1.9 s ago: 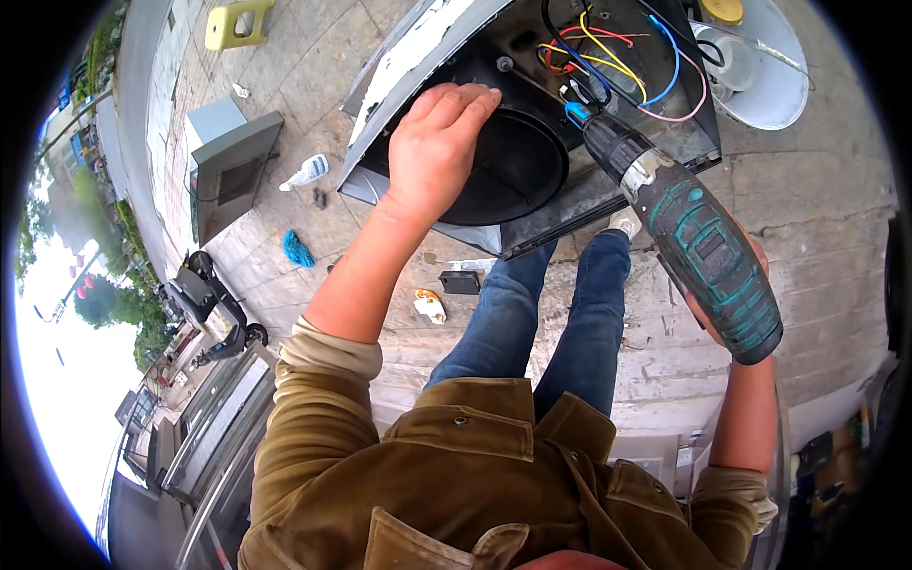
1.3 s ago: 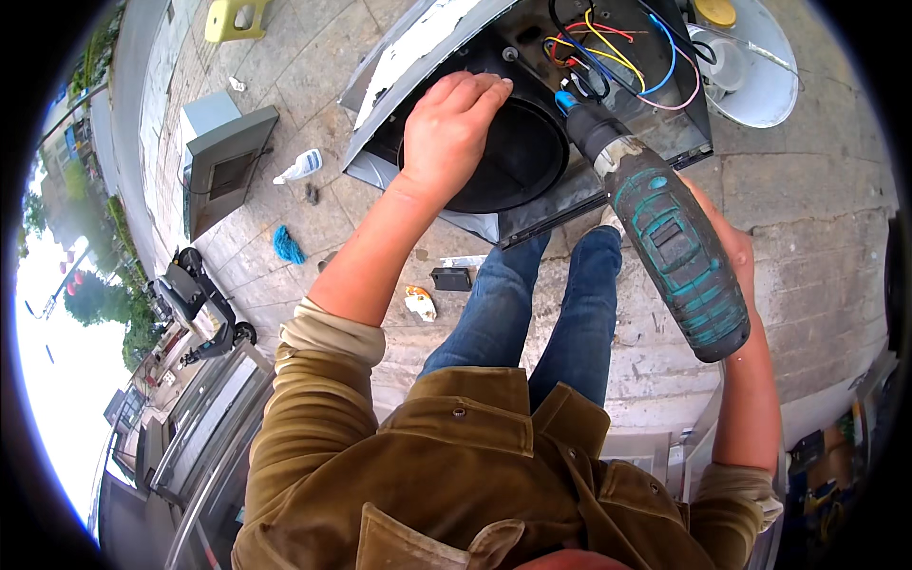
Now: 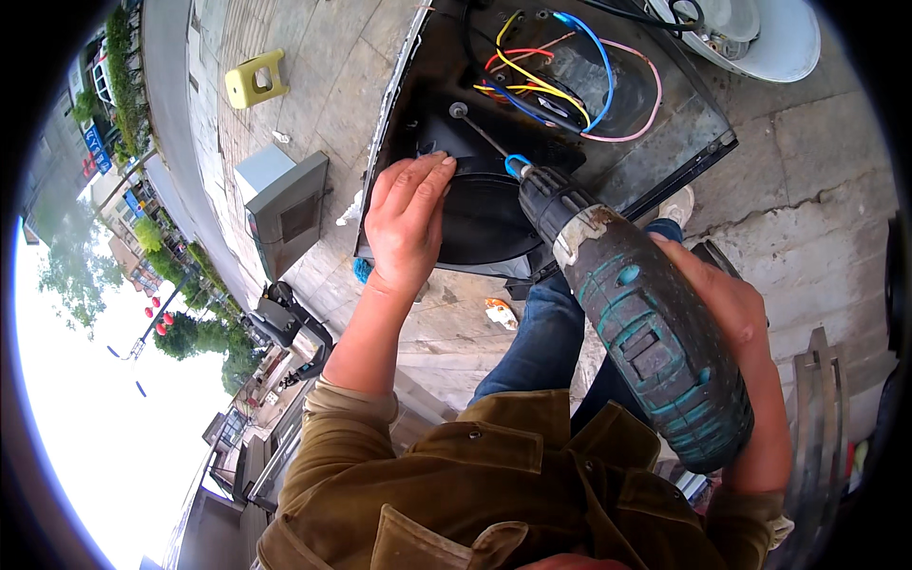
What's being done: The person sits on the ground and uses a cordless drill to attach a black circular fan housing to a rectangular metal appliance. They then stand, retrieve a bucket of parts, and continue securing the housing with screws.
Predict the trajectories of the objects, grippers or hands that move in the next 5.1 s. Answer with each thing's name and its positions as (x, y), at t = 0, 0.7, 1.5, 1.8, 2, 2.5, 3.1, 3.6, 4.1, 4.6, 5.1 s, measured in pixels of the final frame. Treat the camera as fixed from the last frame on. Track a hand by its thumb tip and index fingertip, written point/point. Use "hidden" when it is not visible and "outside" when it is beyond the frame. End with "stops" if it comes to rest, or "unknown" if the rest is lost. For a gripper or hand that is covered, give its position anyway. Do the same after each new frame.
teal and black cordless drill: (638, 325) (707, 221) (740, 82) (742, 149) (749, 168) (693, 226) (771, 312) (734, 359) (689, 361) (685, 378) (690, 386)
left hand: (437, 188)/(449, 164) (437, 186)/(439, 167) (414, 131)/(404, 73) unknown
right hand: (656, 317)/(651, 235) (696, 315)/(695, 234) (771, 165)/(718, 149) (734, 252)/(718, 210) (736, 266)/(730, 216) (706, 287)/(692, 249) (731, 364)/(736, 321) (699, 397)/(707, 369) (664, 394)/(667, 380) (659, 404)/(666, 384) (665, 412)/(674, 393)

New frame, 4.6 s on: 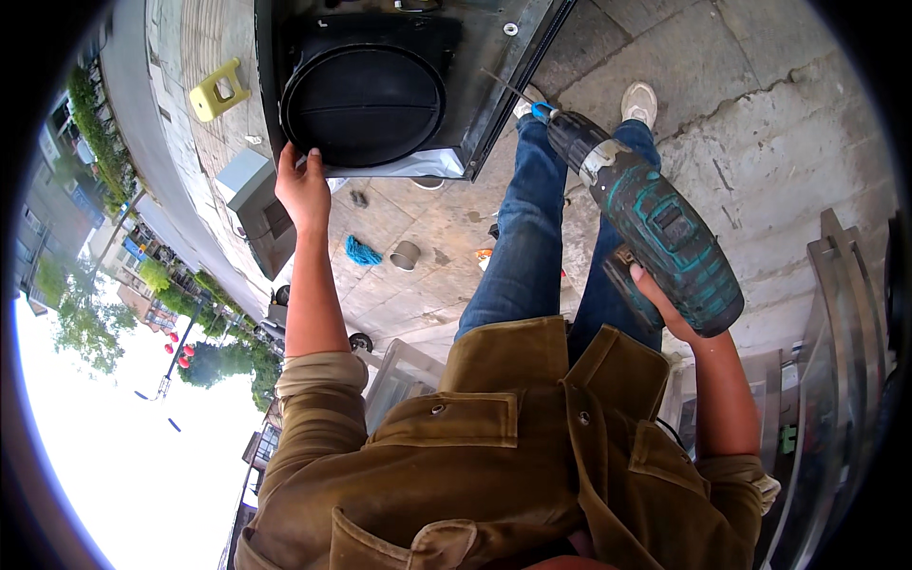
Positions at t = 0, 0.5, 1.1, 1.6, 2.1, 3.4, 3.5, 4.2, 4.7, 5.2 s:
teal and black cordless drill: (656, 228) (668, 239) (652, 256) (588, 317) (479, 300) (406, 232) (406, 233) (379, 243) (390, 226) (369, 231)
left hand: (313, 150)/(298, 139) (312, 147)/(292, 136) (313, 142)/(283, 130) (328, 143)/(296, 123) (360, 243)/(386, 208) (325, 195)/(346, 172) (327, 193)/(346, 170) (349, 205)/(365, 181) (400, 161)/(400, 142) (431, 145)/(453, 138)
right hand: (633, 270)/(633, 239) (644, 281)/(647, 251) (630, 291)/(635, 264) (545, 348)/(553, 311) (483, 340)/(466, 288) (418, 258)/(408, 235) (419, 258)/(404, 231) (382, 257)/(380, 231) (397, 251)/(393, 216) (354, 243)/(355, 191)

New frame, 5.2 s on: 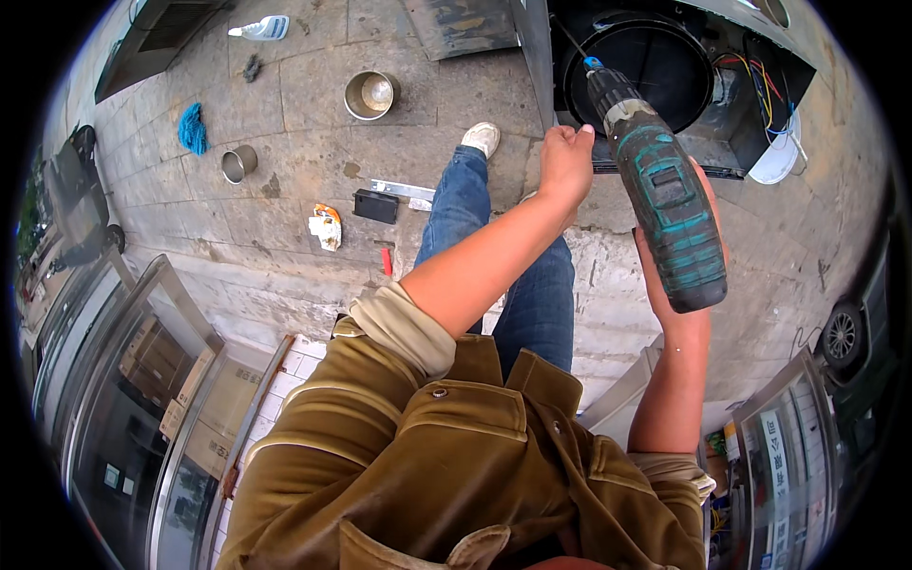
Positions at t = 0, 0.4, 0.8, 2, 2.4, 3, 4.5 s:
teal and black cordless drill: (663, 197) (660, 197) (661, 223) (696, 309) (771, 325) (768, 189) (748, 170)
black circular fan housing: (646, 67) (647, 65) (659, 82) (712, 177) (628, 220) (560, 220) (528, 209)
left hand: (589, 131)/(579, 135) (597, 118)/(593, 126) (615, 141)/(604, 140) (619, 188)/(601, 179) (510, 235)/(501, 225) (445, 251)/(446, 230) (431, 251)/(428, 231)
right hand: (680, 204)/(684, 164) (658, 217)/(664, 175) (669, 240)/(653, 220) (690, 316)/(714, 283) (726, 343)/(733, 316) (740, 203)/(748, 194) (747, 207)/(756, 185)

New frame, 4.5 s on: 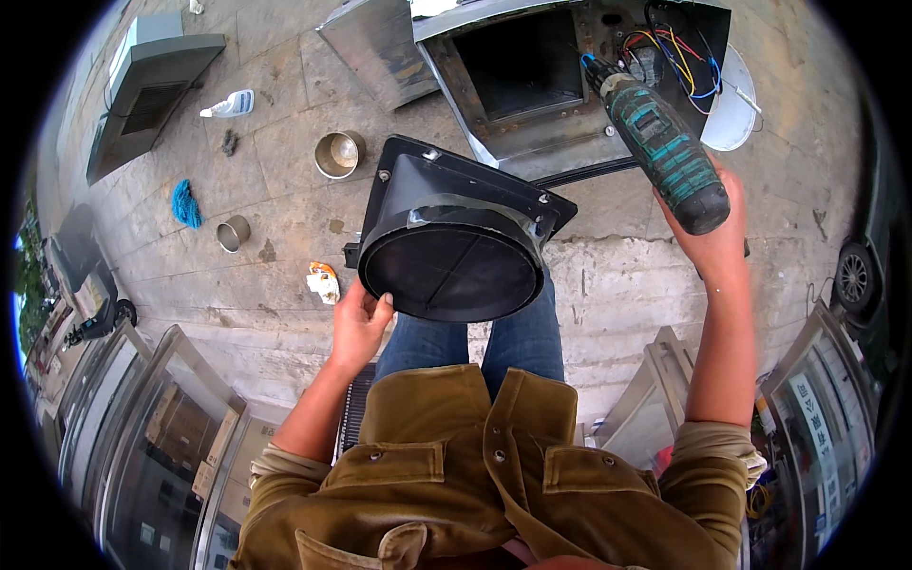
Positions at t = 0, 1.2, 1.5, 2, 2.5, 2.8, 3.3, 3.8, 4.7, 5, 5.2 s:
teal and black cordless drill: (658, 145) (756, 340) (749, 338) (686, 303) (633, 246) (631, 244) (625, 244) (633, 255) (623, 249) stops
black circular fan housing: (455, 242) (679, 99) (686, 103) (685, 111) stops
left hand: (388, 293)/(384, 276) (637, 135)/(624, 131) (649, 142)/(637, 137) (610, 141)/(609, 141) (594, 136)/(595, 136) (593, 133)/(596, 135) (560, 135)/(567, 140) (567, 111)/(576, 122) (570, 118)/(577, 120) (561, 117)/(569, 121) (563, 112)/(571, 119)
right hand: (666, 184)/(672, 158) (724, 345)/(731, 318) (717, 347)/(719, 327) (658, 319)/(654, 318) (608, 267)/(614, 256) (610, 262)/(617, 252) (614, 269)/(626, 248) (620, 274)/(629, 258) (612, 264)/(617, 257) stops

